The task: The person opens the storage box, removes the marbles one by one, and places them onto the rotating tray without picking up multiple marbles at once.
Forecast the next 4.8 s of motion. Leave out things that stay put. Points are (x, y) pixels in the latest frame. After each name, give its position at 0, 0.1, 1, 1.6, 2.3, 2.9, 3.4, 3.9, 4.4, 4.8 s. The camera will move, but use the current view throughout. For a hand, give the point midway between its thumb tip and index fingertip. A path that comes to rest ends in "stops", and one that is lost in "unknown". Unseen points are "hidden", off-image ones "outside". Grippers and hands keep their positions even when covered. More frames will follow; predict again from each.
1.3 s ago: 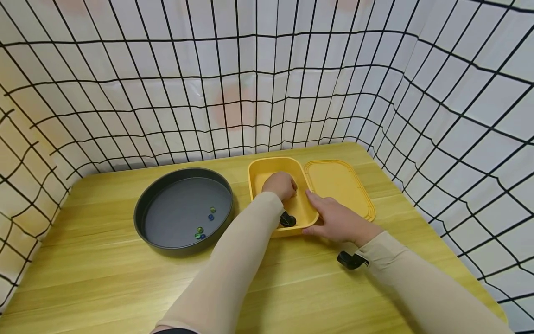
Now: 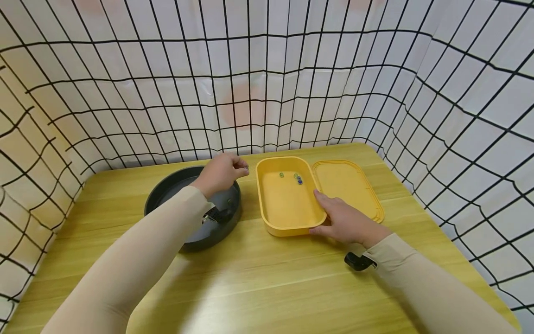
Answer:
pale blue glass marble: (247, 170) (239, 173) (215, 188) hidden hidden hidden hidden hidden hidden hidden
left hand: (260, 172) (252, 174) (230, 187) (232, 187) (288, 165) (312, 174) (312, 188) (311, 188) (314, 193) (315, 194)

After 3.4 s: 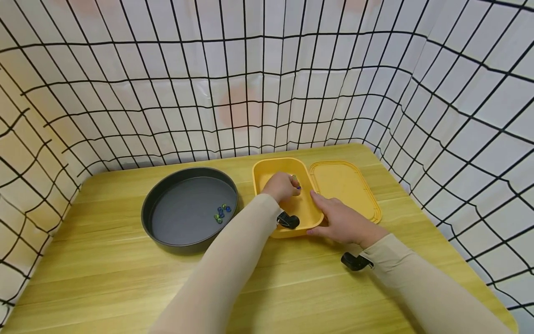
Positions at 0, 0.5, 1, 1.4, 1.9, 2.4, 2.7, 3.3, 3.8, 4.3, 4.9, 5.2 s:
dark blue glass marble: (298, 186) (299, 188) hidden hidden hidden (294, 174) (273, 167) (236, 179) (207, 187) (206, 191) (208, 201) hidden
left hand: (310, 188) (308, 188) (312, 194) (312, 194) (314, 191) (305, 175) (285, 168) (235, 177) (220, 186) (220, 191) (219, 193) (237, 178)

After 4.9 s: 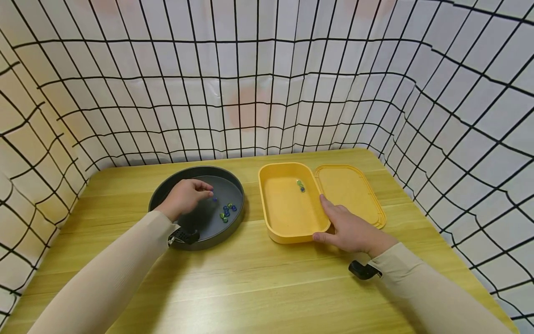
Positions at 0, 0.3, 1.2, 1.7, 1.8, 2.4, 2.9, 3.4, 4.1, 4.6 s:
blue glass marble: (302, 189) (302, 189) (302, 189) hidden hidden hidden hidden hidden (293, 169) (246, 171)
left hand: (225, 192) (244, 178) (315, 179) (314, 187) (315, 188) (313, 194) (314, 196) (316, 193) (304, 171) (259, 172)

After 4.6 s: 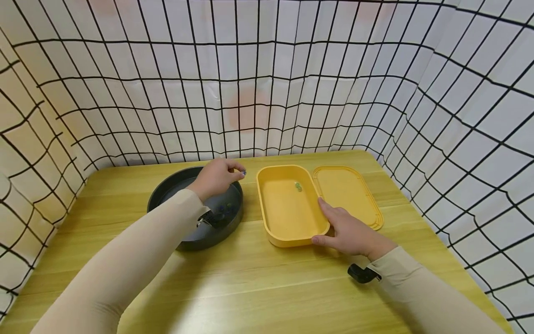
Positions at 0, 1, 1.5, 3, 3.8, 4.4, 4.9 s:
blue glass marble: (244, 173) (215, 189) hidden hidden hidden hidden hidden
left hand: (257, 174) (229, 188) (228, 191) (313, 179) (313, 193) (314, 197) (317, 189)

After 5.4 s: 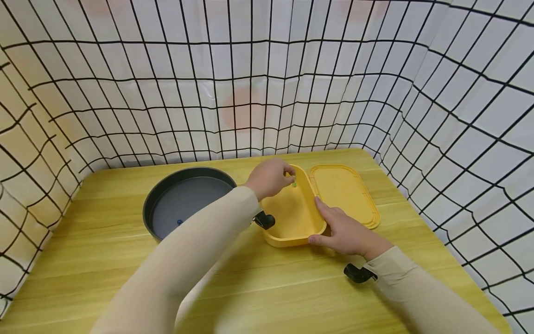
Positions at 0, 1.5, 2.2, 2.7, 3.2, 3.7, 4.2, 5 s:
green glass marble: (294, 175) (213, 195) (168, 201) (168, 201) (168, 201) (168, 201) hidden hidden
left hand: (305, 179) (227, 195) (251, 181) (289, 165) (303, 174) (304, 185) (309, 191) (310, 183)

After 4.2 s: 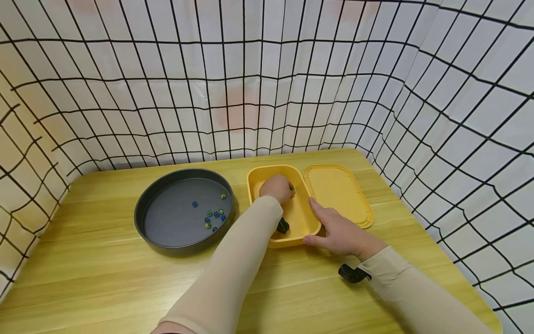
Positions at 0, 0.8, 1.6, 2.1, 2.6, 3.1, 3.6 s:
green glass marble: hidden hidden (264, 173) (241, 175) (221, 180) (201, 187) (196, 194)
left hand: (303, 191) (304, 183) (276, 175) (253, 176) (234, 180) (215, 187) (209, 194)

